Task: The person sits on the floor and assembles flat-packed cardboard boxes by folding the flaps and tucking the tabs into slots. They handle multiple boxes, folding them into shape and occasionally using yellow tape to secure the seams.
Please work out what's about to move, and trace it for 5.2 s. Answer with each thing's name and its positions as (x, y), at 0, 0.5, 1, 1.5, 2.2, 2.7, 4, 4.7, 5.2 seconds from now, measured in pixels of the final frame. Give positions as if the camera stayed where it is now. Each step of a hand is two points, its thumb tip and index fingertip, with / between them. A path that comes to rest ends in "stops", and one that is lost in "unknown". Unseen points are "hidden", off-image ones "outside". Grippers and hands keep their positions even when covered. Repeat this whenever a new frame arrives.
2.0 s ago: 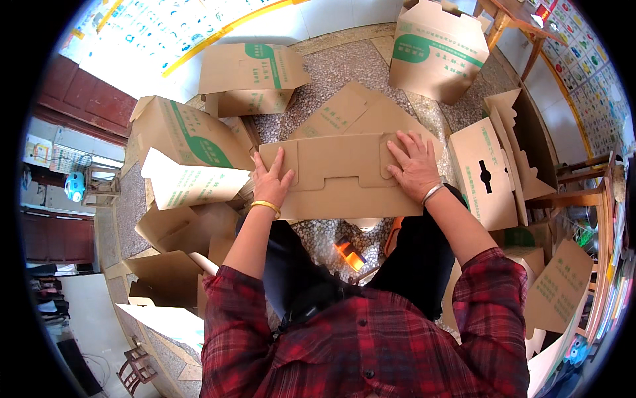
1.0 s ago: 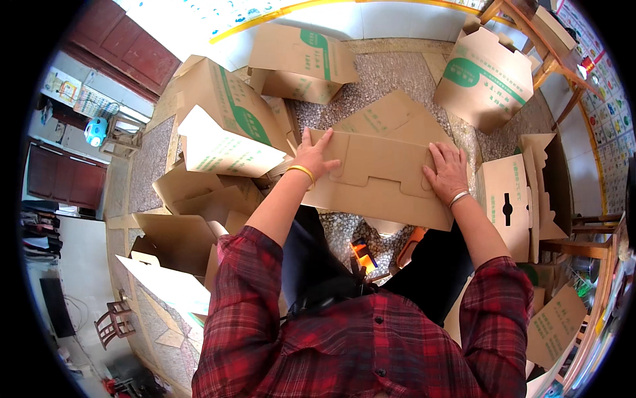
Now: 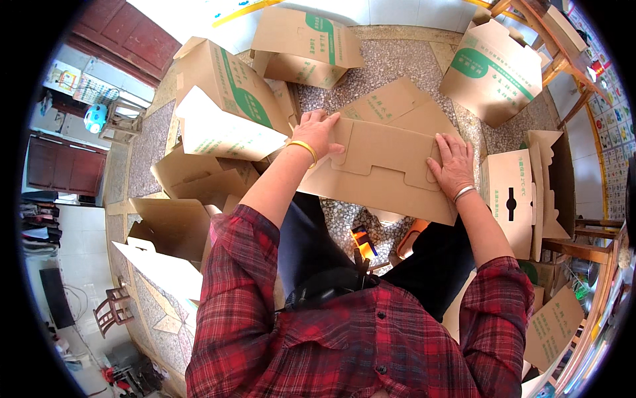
brown cardboard box with green print: (385, 168) (385, 169) (382, 169) (383, 169) (379, 183) (371, 200) (378, 193) (372, 189) (369, 184)
left hand: (339, 151)/(336, 115) (346, 150)/(340, 116) (340, 143)/(329, 114) (330, 151)/(316, 145) (319, 167)/(307, 159) (310, 196)/(296, 181) (331, 192)/(305, 160) (290, 173)/(300, 163) (299, 173)/(299, 156)
right hand: (430, 161)/(439, 136) (429, 162)/(438, 136) (428, 161)/(438, 134) (431, 163)/(444, 132) (450, 176)/(454, 164) (431, 212)/(453, 185) (445, 190)/(456, 179) (411, 207)/(419, 175) (397, 164)/(396, 153)

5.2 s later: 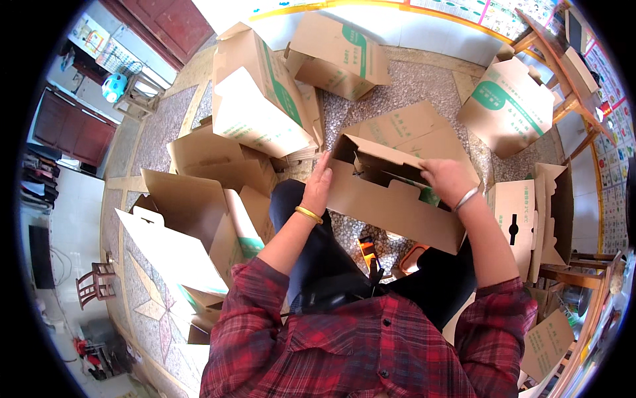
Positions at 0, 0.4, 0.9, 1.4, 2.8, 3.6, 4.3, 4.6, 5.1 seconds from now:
brown cardboard box with green print: (396, 191) (408, 188) (409, 185) (401, 187) (416, 187) (419, 181) (416, 182) (411, 189) (407, 181)
left hand: (330, 171)/(330, 156) (341, 179)/(341, 154) (337, 186)/(346, 160) (338, 180)/(340, 161) (414, 137)/(399, 135) (425, 120)/(415, 113) (441, 162)/(434, 148) (435, 185)/(436, 164) (391, 188)/(384, 147)
right hand: (424, 176)/(423, 166) (437, 159)/(435, 154) (441, 151)/(439, 148) (402, 214)/(404, 179) (475, 213)/(482, 195) (472, 211)/(480, 194) (452, 220)/(455, 204) (465, 221)/(472, 206) (471, 179)/(473, 172)

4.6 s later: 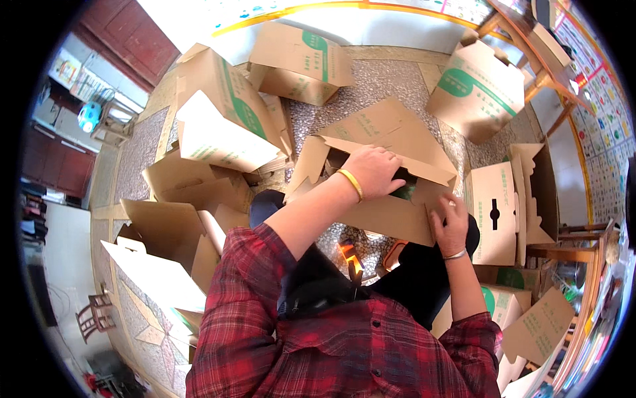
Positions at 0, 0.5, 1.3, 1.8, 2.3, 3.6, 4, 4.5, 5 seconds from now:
brown cardboard box with green print: (376, 189) (369, 182) (370, 184) (371, 183) (371, 178) (378, 174) (376, 175) (379, 176) (381, 183)
left hand: (399, 182)/(397, 160) (354, 191)/(342, 151) (336, 203)/(336, 173) (355, 218)/(353, 177) (302, 168)/(303, 160) (353, 184)/(345, 146) (351, 184)/(344, 149) (307, 155)/(310, 154) (314, 176)/(308, 170)
right hand: (436, 213)/(442, 198) (437, 170)/(438, 163) (414, 219)/(416, 192) (418, 198)/(423, 171) (414, 197)/(419, 169) (444, 176)/(464, 163) (431, 180)/(450, 170) (437, 180)/(447, 170) (440, 181)/(446, 171)

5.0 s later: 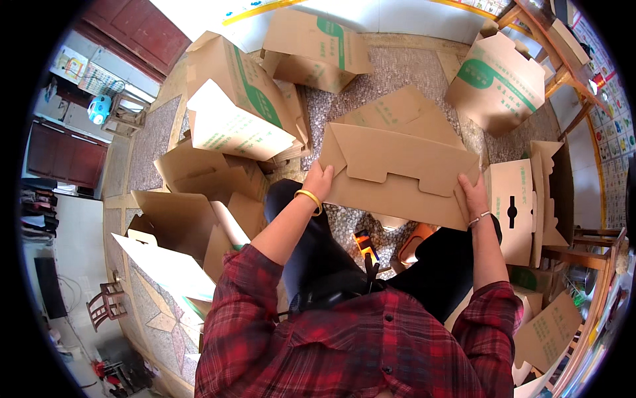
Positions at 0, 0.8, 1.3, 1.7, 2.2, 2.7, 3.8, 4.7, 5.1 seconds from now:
brown cardboard box with green print: (399, 174) (397, 166) (401, 168) (398, 167) (396, 167) (382, 166) (366, 165) (376, 173) (398, 167)
roll of yellow tape: hidden hidden hidden hidden hidden (454, 285) (434, 282) hidden hidden
left hand: (331, 165)/(324, 159) (348, 154)/(312, 129) (342, 147)/(329, 137) (345, 151)/(323, 143) (340, 153)/(327, 147) (327, 153)/(313, 147) (305, 141)/(295, 138) (319, 155)/(306, 152) (344, 153)/(331, 148)
right hand: (460, 175)/(466, 164) (456, 168)/(464, 157) (460, 167)/(464, 156) (461, 170)/(465, 159) (454, 167)/(462, 156) (495, 211)/(489, 209) (424, 285)/(427, 283) (437, 272)/(434, 271) (465, 266)/(465, 263)

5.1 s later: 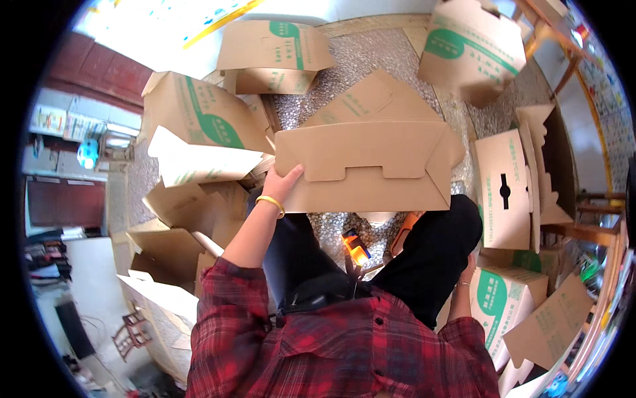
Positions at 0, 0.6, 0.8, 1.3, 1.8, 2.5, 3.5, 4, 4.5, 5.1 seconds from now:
brown cardboard box with green print: (364, 167) (373, 155) (379, 165) (374, 166) (367, 168) (380, 160) (382, 154) (376, 145) (295, 118) (147, 283)
roll of yellow tape: hidden (512, 252) (479, 269) (391, 312) (377, 336) (513, 243) hidden hidden hidden hidden
left hand: (302, 165)/(292, 161) (309, 163)/(279, 137) (319, 183)/(288, 154) (323, 181)/(295, 150) (319, 178)/(302, 150) (320, 177)/(281, 154) (327, 175)/(304, 158) (325, 176)/(298, 164) (184, 229)/(166, 181) (173, 356)/(161, 346)
right hand: (462, 254)/(463, 249) (545, 254)/(548, 242) (538, 259)/(539, 239) (502, 238)/(496, 221) (469, 245)/(461, 230) (530, 233)/(530, 221) (472, 193)/(465, 193) (463, 114)/(449, 115) (572, 104)/(544, 82) (191, 349)/(144, 338)

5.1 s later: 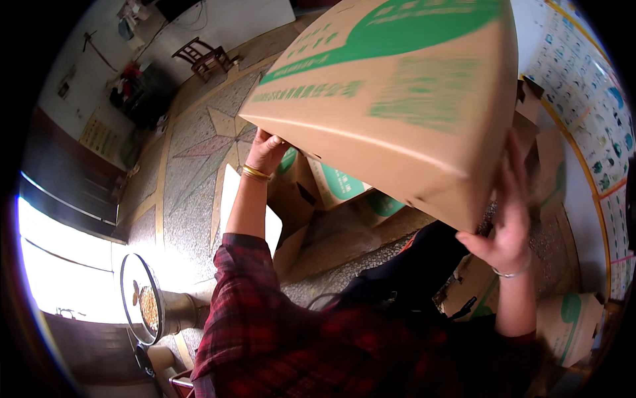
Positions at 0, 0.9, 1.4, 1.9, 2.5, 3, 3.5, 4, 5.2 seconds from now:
brown cardboard box with green print: (402, 104) (310, 136) (331, 143) (312, 167) (369, 164) (430, 186) stops
flat-packed cardboard box with green print: (472, 289) (472, 289) (472, 289) (472, 289) (472, 289) (472, 289) (472, 289) (520, 291) (572, 292)
left hand: (287, 135)/(286, 112) (278, 161)/(274, 148) (260, 167)/(258, 163) (235, 157)/(236, 156) (354, 198)/(374, 163) (365, 186)/(370, 146) (438, 175)/(459, 141) (473, 221)/(479, 213) (484, 220)/(486, 218)
right hand: (466, 235)/(495, 173) (366, 216)/(342, 192) (381, 213)/(367, 183) (417, 220)/(414, 190) (486, 220)/(480, 204) (506, 293)/(503, 291) (493, 285)/(491, 284) (457, 304)/(453, 307) (524, 315)/(521, 313)

